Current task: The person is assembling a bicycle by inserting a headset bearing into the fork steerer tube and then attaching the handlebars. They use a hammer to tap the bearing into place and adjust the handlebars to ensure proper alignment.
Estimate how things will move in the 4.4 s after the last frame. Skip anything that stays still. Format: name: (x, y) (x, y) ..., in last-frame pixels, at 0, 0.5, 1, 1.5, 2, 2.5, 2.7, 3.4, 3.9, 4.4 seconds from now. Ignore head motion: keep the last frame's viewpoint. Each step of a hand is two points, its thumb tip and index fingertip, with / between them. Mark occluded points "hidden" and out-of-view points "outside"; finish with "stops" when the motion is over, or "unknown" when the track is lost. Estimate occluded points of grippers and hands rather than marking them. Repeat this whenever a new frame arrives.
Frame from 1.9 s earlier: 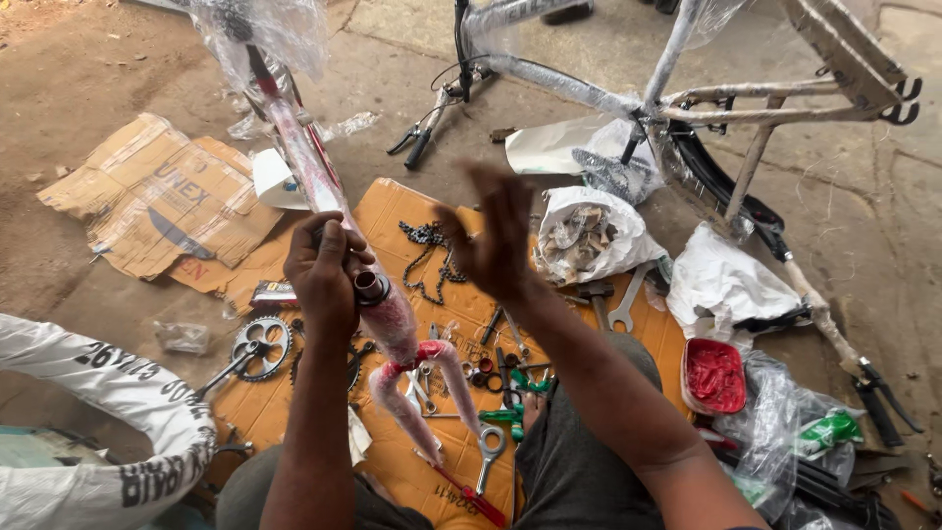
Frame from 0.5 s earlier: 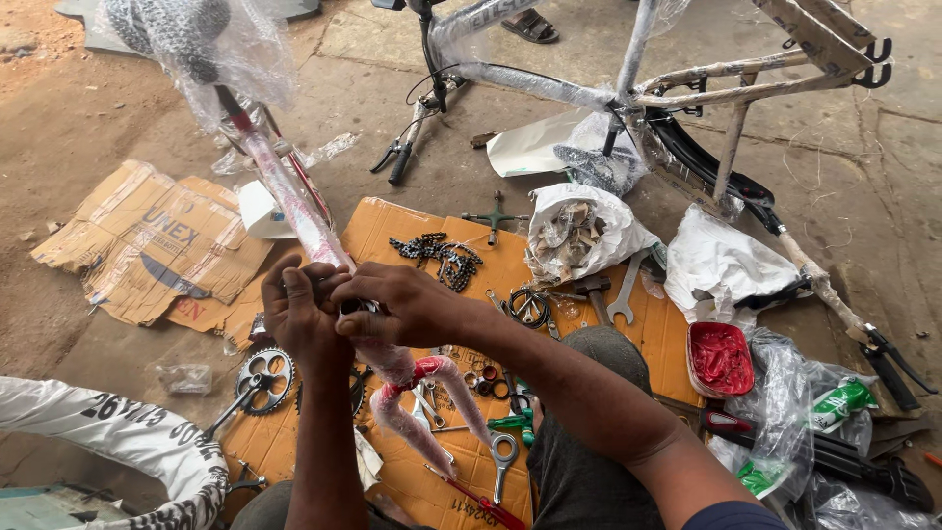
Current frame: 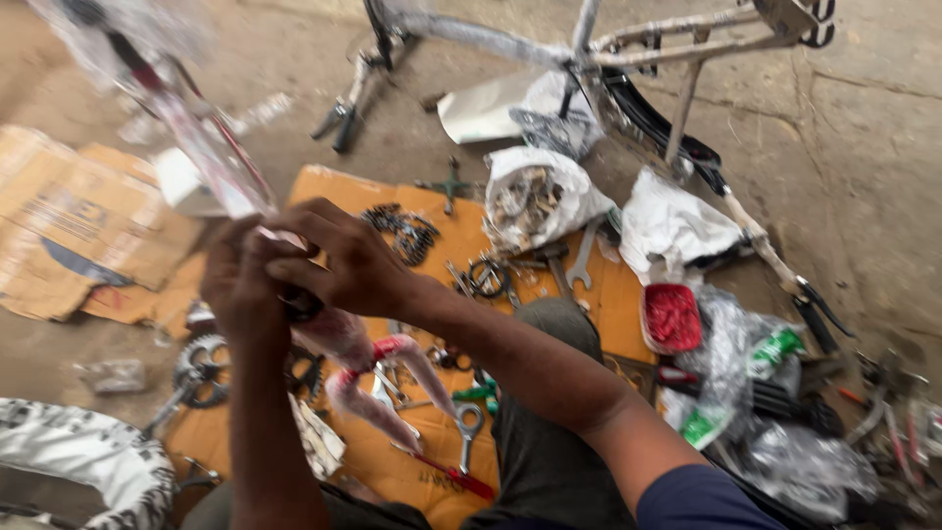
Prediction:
red bicycle frame in bubble wrap: (218, 174) (200, 143) (218, 170) (202, 158) (224, 168) (216, 172) (213, 172) (205, 161) (228, 192) (226, 211)
red bicycle fork in bubble wrap: (375, 368) (373, 351) (373, 351) (356, 354) (372, 356) (368, 358) (365, 358) (364, 357) (363, 365) (371, 371)
black threaded headset ring: hidden (295, 300) (249, 284) (206, 269) (219, 276) (221, 279) (218, 280) hidden hidden (331, 267)
left hand: (255, 233)/(259, 219) (246, 235)/(264, 207) (205, 244)/(238, 229) (159, 271)/(186, 246) (177, 276)/(205, 247) (181, 280)/(209, 254) (177, 279)/(205, 255) (281, 235)/(294, 222) (269, 279)/(271, 248) (384, 366)/(368, 359)
right hand: (275, 269)/(269, 220) (282, 270)/(248, 229) (298, 268)/(291, 213) (267, 314)/(244, 264) (292, 311)/(277, 271) (280, 333)/(267, 297) (287, 329)/(253, 300) (311, 192)/(287, 243) (300, 239)/(303, 251) (307, 238)/(299, 245)

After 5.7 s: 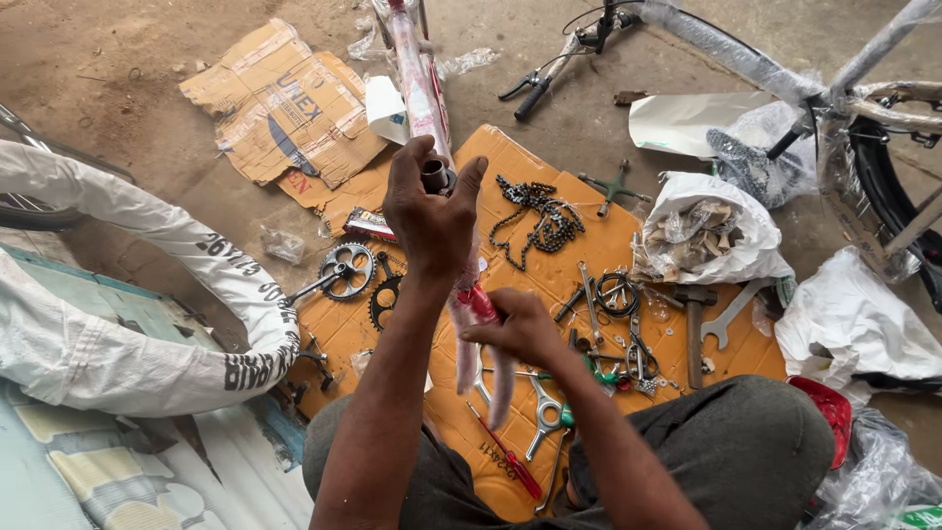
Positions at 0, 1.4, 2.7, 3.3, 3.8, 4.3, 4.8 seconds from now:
red bicycle frame in bubble wrap: (422, 96) (410, 72) (420, 97) (427, 101) (416, 109) (399, 143) (392, 147)
red bicycle fork in bubble wrap: (480, 317) (461, 295) (465, 292) (485, 298) (490, 301) (462, 307) (465, 315)
left hand: (484, 161)/(432, 142) (469, 148)/(438, 114) (458, 209)/(389, 163) (491, 299)/(475, 297) (509, 306)/(497, 300) (472, 303)/(454, 307) (472, 323)/(458, 306)
right hand: (469, 337)/(489, 320) (444, 301)/(471, 261) (485, 305)/(480, 281) (423, 221)/(435, 155) (460, 228)/(469, 172) (465, 300)/(478, 292) (468, 315)/(483, 309)

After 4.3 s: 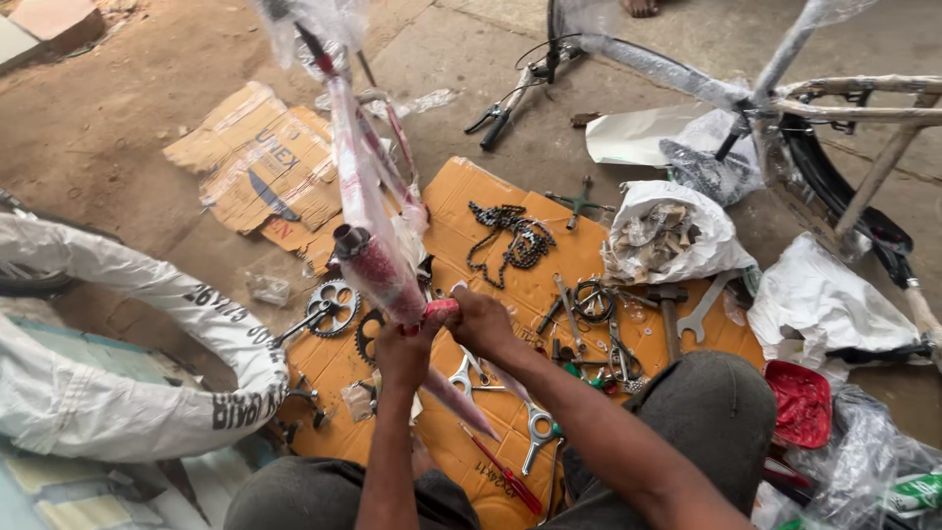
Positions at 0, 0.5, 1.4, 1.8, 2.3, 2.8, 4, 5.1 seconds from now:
red bicycle frame in bubble wrap: (358, 169) (351, 174) (372, 175) (369, 143) (368, 128) (415, 120) (405, 131) (421, 114)
red bicycle fork in bubble wrap: (434, 321) (437, 328) (435, 349) (430, 330) (427, 320) (489, 303) (469, 300) (442, 309)
left hand: (441, 316)/(425, 322) (445, 335)/(430, 320) (432, 357)/(423, 345) (451, 318)/(433, 318) (394, 275)/(417, 275) (489, 308)/(489, 319) (466, 312)/(450, 300) (455, 304)/(441, 297)
right hand: (438, 314)/(451, 304) (441, 327)/(456, 321) (448, 342)/(468, 343) (427, 311)/(424, 300) (419, 341)/(436, 307) (480, 265)/(477, 268) (465, 289)/(476, 280) (406, 303)/(418, 294)

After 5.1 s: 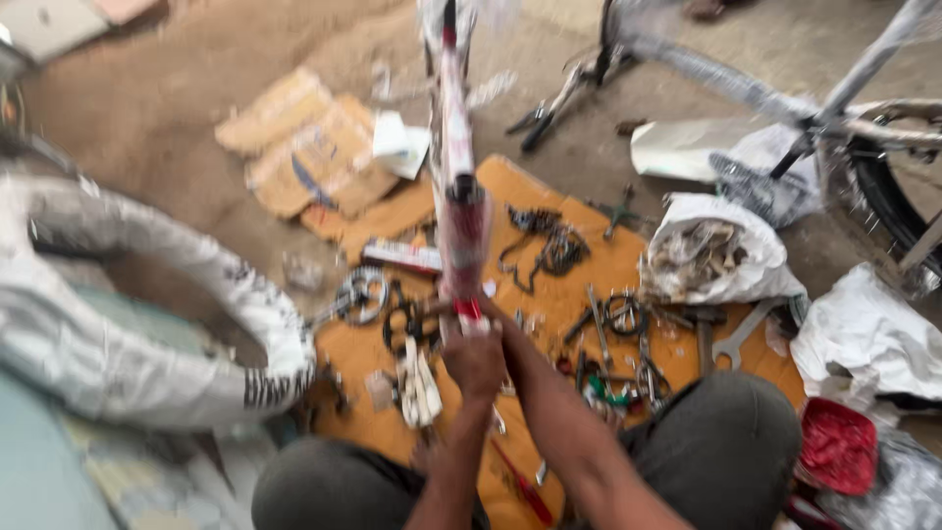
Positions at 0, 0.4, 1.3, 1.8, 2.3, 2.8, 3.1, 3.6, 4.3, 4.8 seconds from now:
red bicycle frame in bubble wrap: (456, 125) (409, 124) (428, 129) (416, 133) (417, 137) (438, 124) (431, 144) (436, 174) (431, 189) (417, 167)
red bicycle fork in bubble wrap: (469, 317) (461, 314) (479, 326) (465, 326) (464, 324) (492, 296) (489, 325) (489, 347) (487, 367) (474, 365)
left hand: (483, 312)/(469, 305) (461, 305)/(451, 311) (507, 338)/(501, 337) (425, 272)/(466, 264) (432, 266)/(465, 268) (497, 298)/(471, 298) (508, 321)/(488, 317) (509, 341)/(486, 331) (480, 366)/(462, 336) (467, 284)/(422, 235)
right hand: (435, 310)/(446, 301) (478, 304)/(478, 292) (479, 289)/(486, 274) (484, 310)/(475, 329) (445, 337)/(464, 315) (496, 288)/(505, 281) (493, 319)/(499, 308) (521, 307)/(511, 313) (468, 252)/(466, 248) (435, 264)/(431, 266)

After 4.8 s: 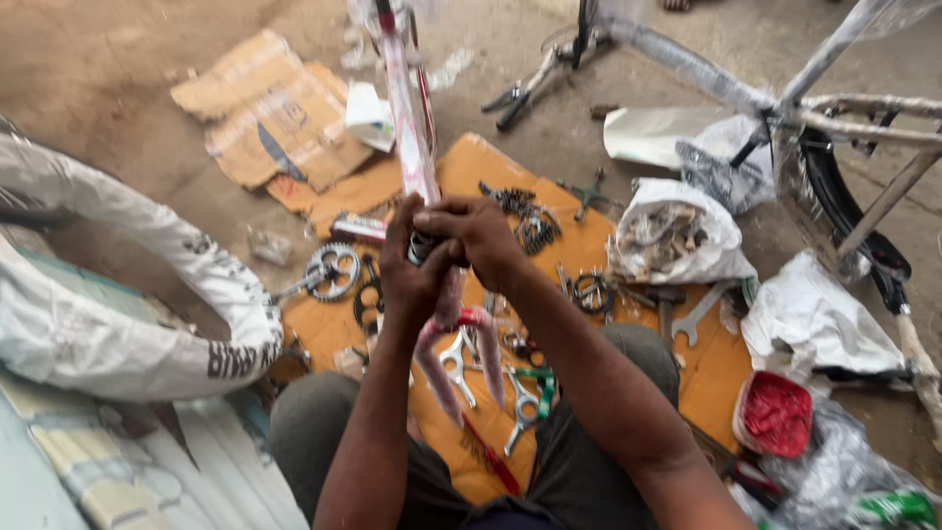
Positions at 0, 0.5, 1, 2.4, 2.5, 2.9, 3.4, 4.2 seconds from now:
red bicycle frame in bubble wrap: (409, 132) (404, 131) (406, 138) (380, 142) (382, 144) (383, 136) (392, 136) (389, 142)
red bicycle fork in bubble wrap: (456, 327) (458, 323) (455, 322) (429, 318) (430, 320) (434, 320) (443, 321) (440, 325)
black threaded headset ring: hidden hidden (538, 179) (421, 236) (421, 238) (421, 244) (422, 249) (430, 245)
left hand: (453, 249)/(411, 200) (442, 250)/(425, 213) (449, 255)/(441, 225) (442, 253)/(408, 200) (444, 254)/(409, 201) (437, 257)/(412, 203) (447, 252)/(416, 206) (452, 260)/(409, 202)
right hand: (423, 228)/(418, 231) (406, 236)/(416, 233) (527, 150)/(529, 156) (432, 243)/(404, 220) (432, 245)/(403, 222) (424, 249)/(411, 226) (414, 248)/(404, 225) (451, 202)/(440, 187)

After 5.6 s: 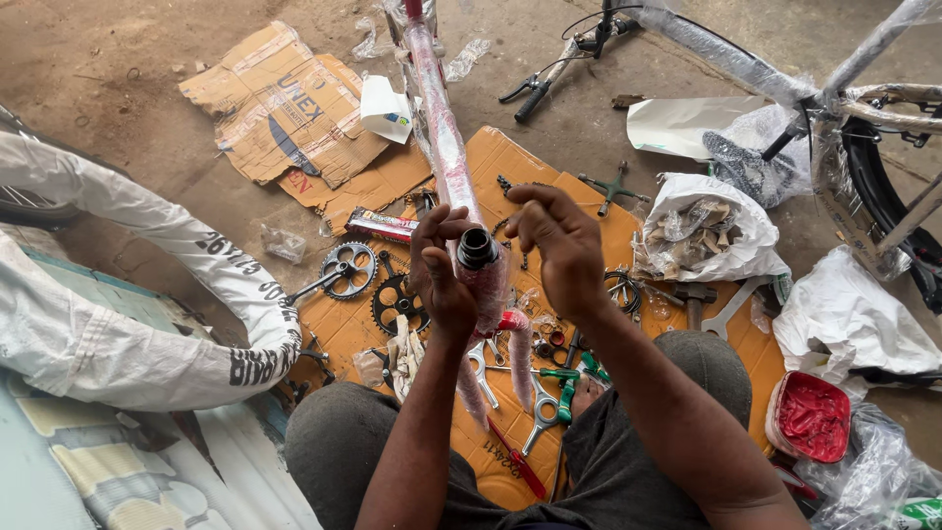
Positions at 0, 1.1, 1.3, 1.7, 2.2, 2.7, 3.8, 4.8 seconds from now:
left hand: (428, 253)/(443, 205) (433, 250)/(444, 205) (427, 248)/(444, 205) (426, 246)/(443, 203) (429, 245)/(446, 204) (411, 256)/(437, 210) (420, 271)/(435, 215) (420, 273)/(430, 215)
right hand: (512, 218)/(497, 194) (505, 238)/(495, 198) (508, 224)/(495, 195) (502, 220)/(491, 199) (469, 255)/(468, 204) (438, 250)/(440, 227) (460, 260)/(456, 226) (452, 255)/(443, 231)

